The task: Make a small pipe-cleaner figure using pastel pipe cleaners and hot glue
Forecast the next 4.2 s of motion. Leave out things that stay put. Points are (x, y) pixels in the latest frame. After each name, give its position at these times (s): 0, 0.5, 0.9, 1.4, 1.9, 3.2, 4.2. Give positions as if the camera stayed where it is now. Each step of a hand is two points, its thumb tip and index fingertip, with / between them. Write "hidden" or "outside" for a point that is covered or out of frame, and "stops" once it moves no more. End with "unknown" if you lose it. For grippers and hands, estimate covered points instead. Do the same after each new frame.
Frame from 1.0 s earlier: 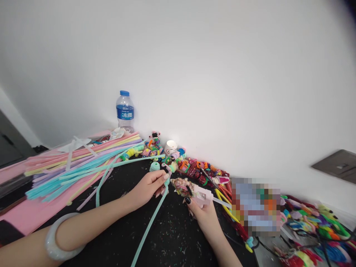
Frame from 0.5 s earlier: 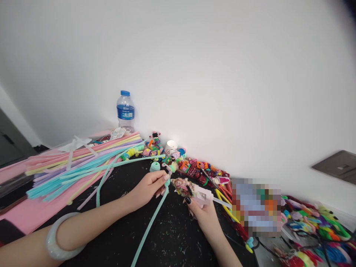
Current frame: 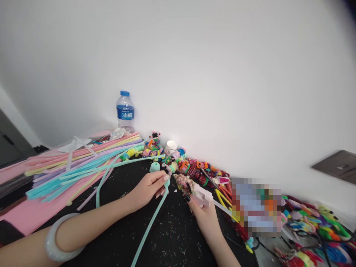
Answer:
pink hot glue gun: (196, 193) (185, 193) stops
mint pipe cleaner with coiled end: (154, 217) (153, 213) (160, 220) (193, 227) (195, 230) (223, 223) (211, 192)
left hand: (169, 175)/(163, 188) (166, 171)/(159, 183) (172, 184)/(166, 196) (174, 188)/(167, 200) (176, 186)/(175, 194) (176, 191)/(173, 198) (177, 209)/(170, 219)
right hand: (187, 196)/(185, 192) (192, 201)/(193, 184) (174, 214)/(165, 204) (183, 206)/(182, 211) (186, 199)/(182, 212) (188, 195)/(186, 206) (184, 198)/(181, 210)

